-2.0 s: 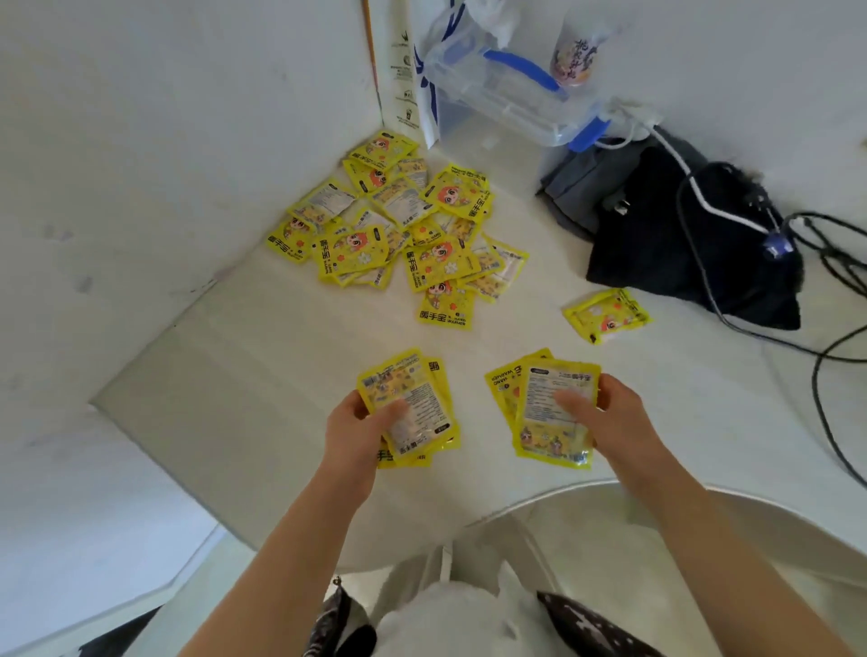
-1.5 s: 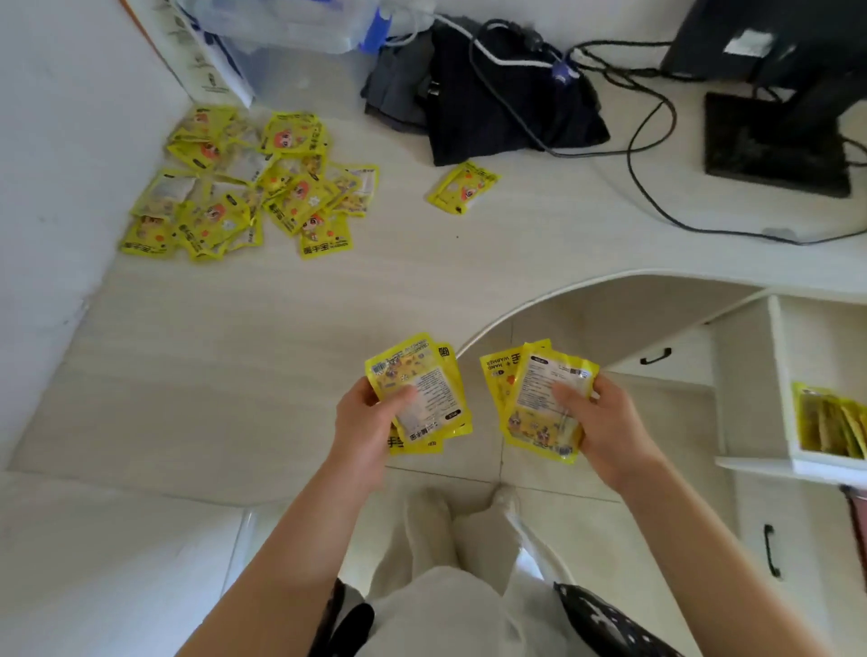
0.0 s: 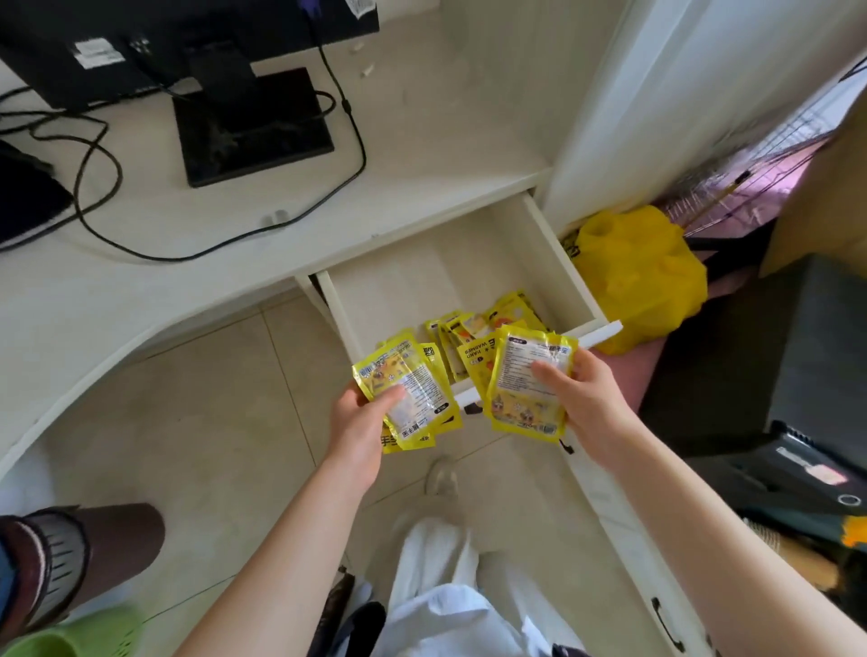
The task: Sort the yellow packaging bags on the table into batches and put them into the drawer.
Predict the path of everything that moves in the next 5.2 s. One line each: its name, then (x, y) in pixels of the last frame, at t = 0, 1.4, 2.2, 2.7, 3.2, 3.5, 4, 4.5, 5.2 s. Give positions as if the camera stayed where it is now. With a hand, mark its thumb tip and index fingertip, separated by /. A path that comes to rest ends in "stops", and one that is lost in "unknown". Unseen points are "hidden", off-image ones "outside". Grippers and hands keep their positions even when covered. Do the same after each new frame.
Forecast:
bunch of yellow packets: (406, 390) (436, 349) (433, 351) (433, 351) hidden hidden hidden hidden hidden
bunch of yellow packets: (524, 381) (510, 323) (512, 320) (512, 320) hidden hidden hidden hidden hidden
left hand: (404, 391)/(396, 378) (425, 356)/(417, 348) (380, 462)/(373, 450) outside outside outside outside outside outside
right hand: (534, 364)/(534, 353) (529, 314)/(518, 307) (458, 371)/(436, 356) (276, 541)/(256, 524) (34, 614)/(20, 593) outside outside outside outside

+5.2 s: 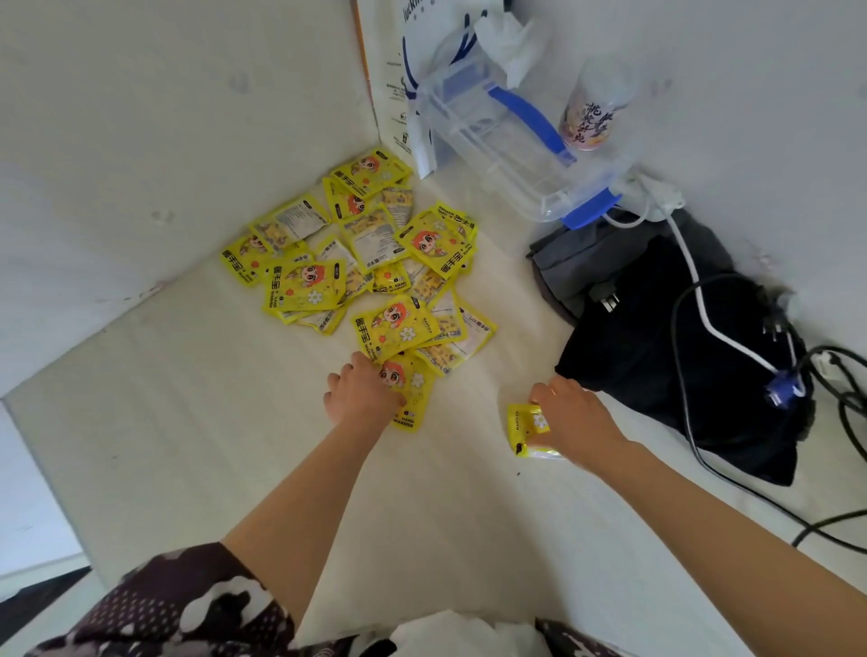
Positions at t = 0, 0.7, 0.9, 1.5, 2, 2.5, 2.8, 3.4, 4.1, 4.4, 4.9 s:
bunch of yellow packets: (404, 389) (313, 342) (294, 291) (301, 284) (293, 286) (290, 220) (301, 226) (303, 243) (305, 349) (332, 445) (315, 610)
bunch of yellow packets: (539, 429) (440, 340) (401, 320) (386, 334) (394, 337) (449, 243) (445, 250) (450, 259) (476, 356) (490, 451) (464, 636)
left hand: (401, 399)/(365, 370) (314, 335)/(299, 341) (281, 291)/(283, 284) (310, 280)/(297, 274) (298, 284)/(286, 277) (291, 211)/(284, 212) (302, 219)/(294, 225) (307, 241)/(290, 236) (300, 340)/(295, 343) (322, 432)/(325, 432) (313, 592)/(314, 587)
right hand: (531, 439)/(537, 402) (430, 340)/(447, 337) (391, 325)/(400, 314) (385, 330)/(374, 314) (381, 330)/(375, 316) (436, 219)/(445, 224) (436, 226)/(451, 232) (441, 240)/(452, 240) (477, 326)/(474, 327) (497, 424)/(488, 422) (480, 636)/(474, 628)

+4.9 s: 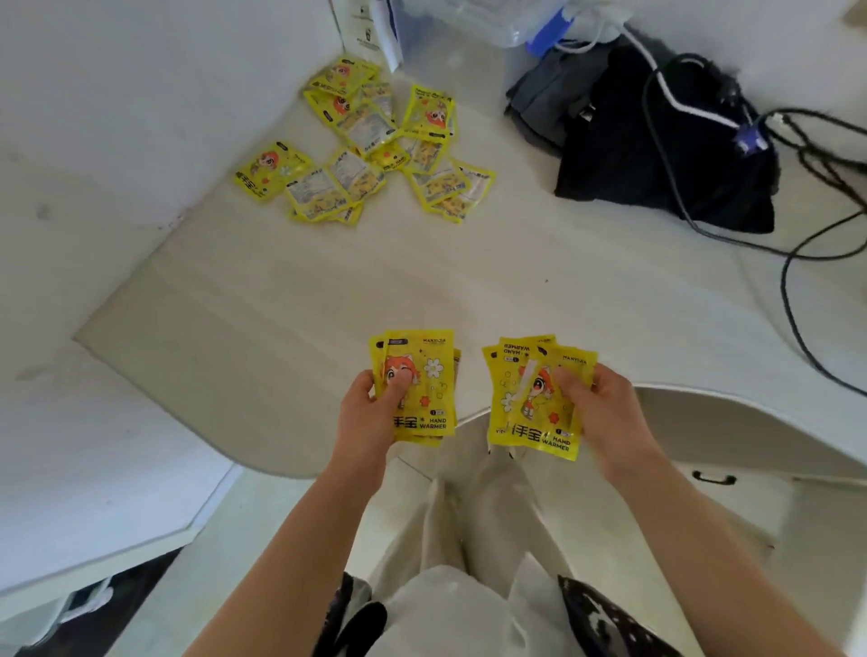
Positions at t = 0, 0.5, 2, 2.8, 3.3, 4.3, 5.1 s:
bunch of yellow packets: (415, 385) (553, 510) outside outside outside outside hidden
bunch of yellow packets: (539, 396) (687, 589) outside outside outside outside hidden
left hand: (408, 373)/(407, 376) (537, 477)/(539, 475) outside outside outside outside (554, 650)/(542, 615)
right hand: (554, 370)/(547, 371) (705, 559)/(696, 561) outside outside outside outside (675, 613)/(652, 559)

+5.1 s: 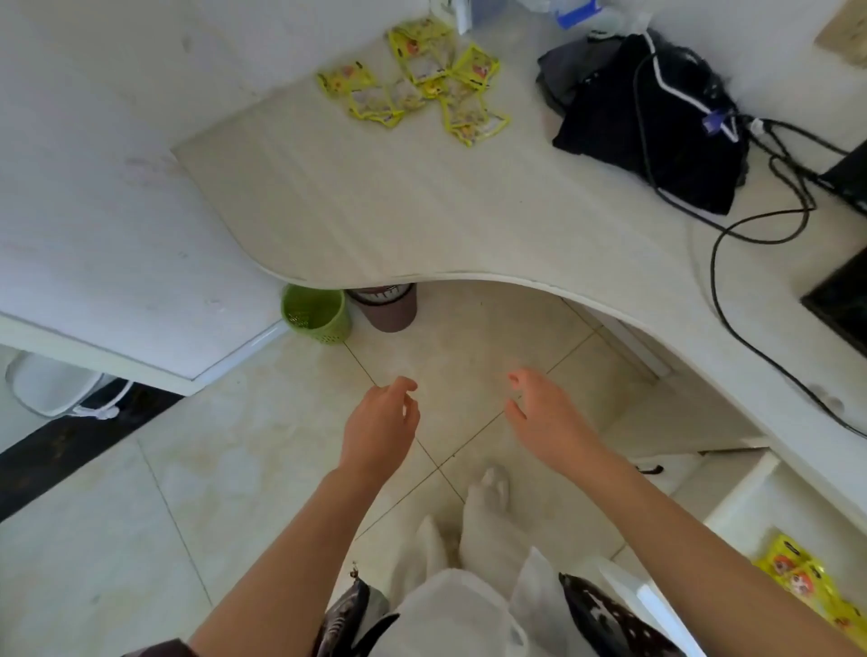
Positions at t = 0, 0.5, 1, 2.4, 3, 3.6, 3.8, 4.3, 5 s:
bunch of yellow packets: (371, 104) (371, 104) (371, 104) (365, 110) (346, 76) (350, 81) (351, 83) (343, 92) (337, 60)
bunch of yellow packets: (463, 111) (463, 111) (463, 111) (461, 117) (442, 85) (398, 87) (392, 89) (392, 94) (449, 95)
left hand: (412, 396)/(415, 381) (376, 229)/(377, 222) (356, 137)/(360, 137) (372, 104)/(342, 94) (343, 85)/(341, 79) (336, 79)/(334, 75) (339, 84)/(332, 77) (336, 93)/(328, 75) (336, 66)/(330, 51)
right hand: (508, 396)/(511, 371) (455, 222)/(453, 209) (443, 130)/(445, 128) (454, 121)/(484, 110) (437, 89)/(449, 83) (400, 88)/(408, 78) (402, 91)/(400, 78) (409, 106)/(404, 89) (446, 96)/(460, 91)

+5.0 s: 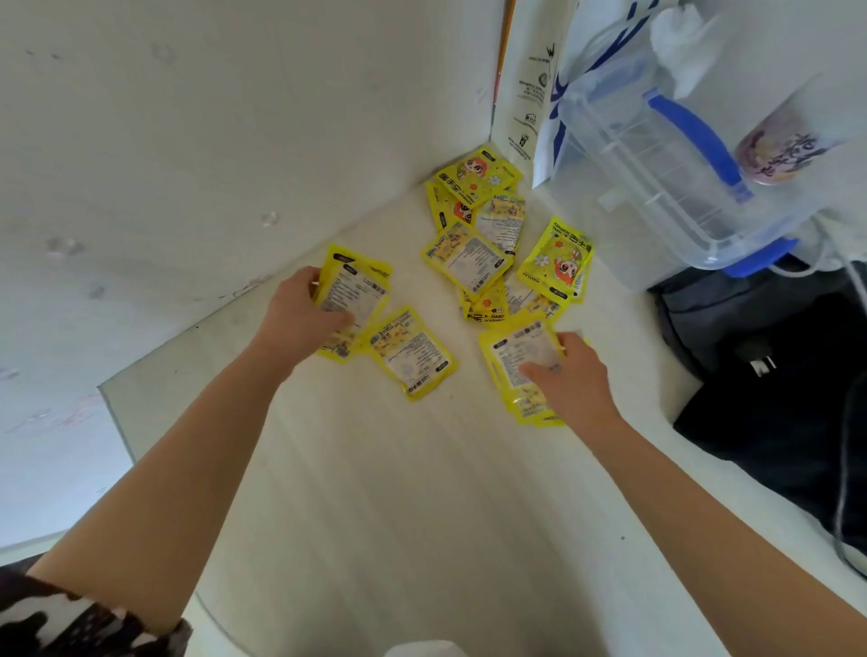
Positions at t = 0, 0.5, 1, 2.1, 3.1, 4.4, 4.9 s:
bunch of yellow packets: (349, 298) (409, 363) (414, 362) (431, 620) outside outside outside
bunch of yellow packets: (524, 363) (573, 388) (572, 387) outside outside outside outside
left hand: (348, 316)/(339, 283) (410, 366)/(401, 358) (416, 362)/(403, 356) (430, 615)/(431, 575) outside outside outside
right hand: (520, 364)/(540, 343) (571, 385)/(586, 380) (573, 384)/(591, 379) outside outside outside outside

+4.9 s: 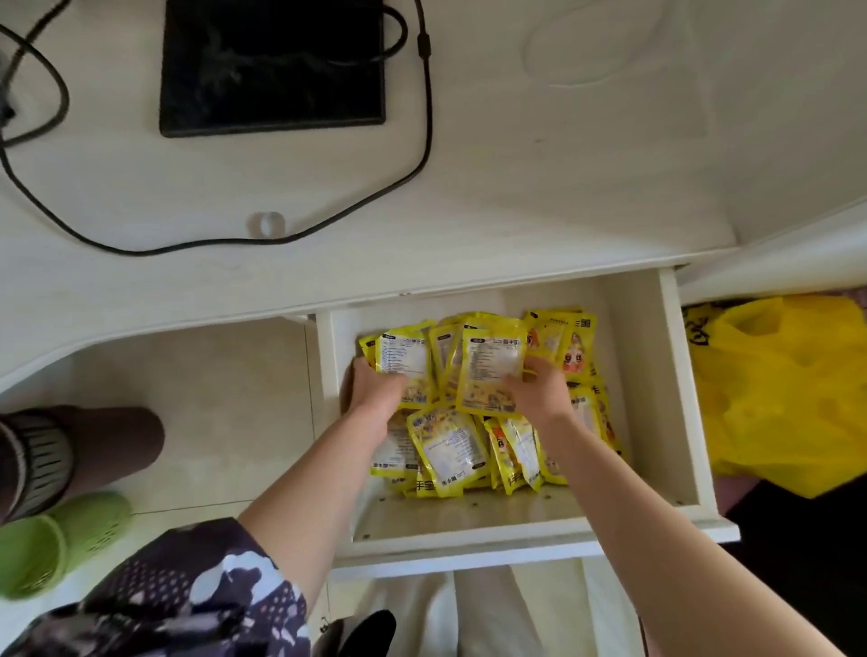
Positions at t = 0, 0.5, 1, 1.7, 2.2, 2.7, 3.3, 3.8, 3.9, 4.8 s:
left hand: (413, 377)/(389, 367) (398, 413)/(373, 388) (223, 564)/(220, 533) outside outside outside outside outside outside outside
right hand: (505, 376)/(511, 361) (529, 400)/(523, 380) (362, 492)/(363, 459) outside outside outside outside outside outside outside

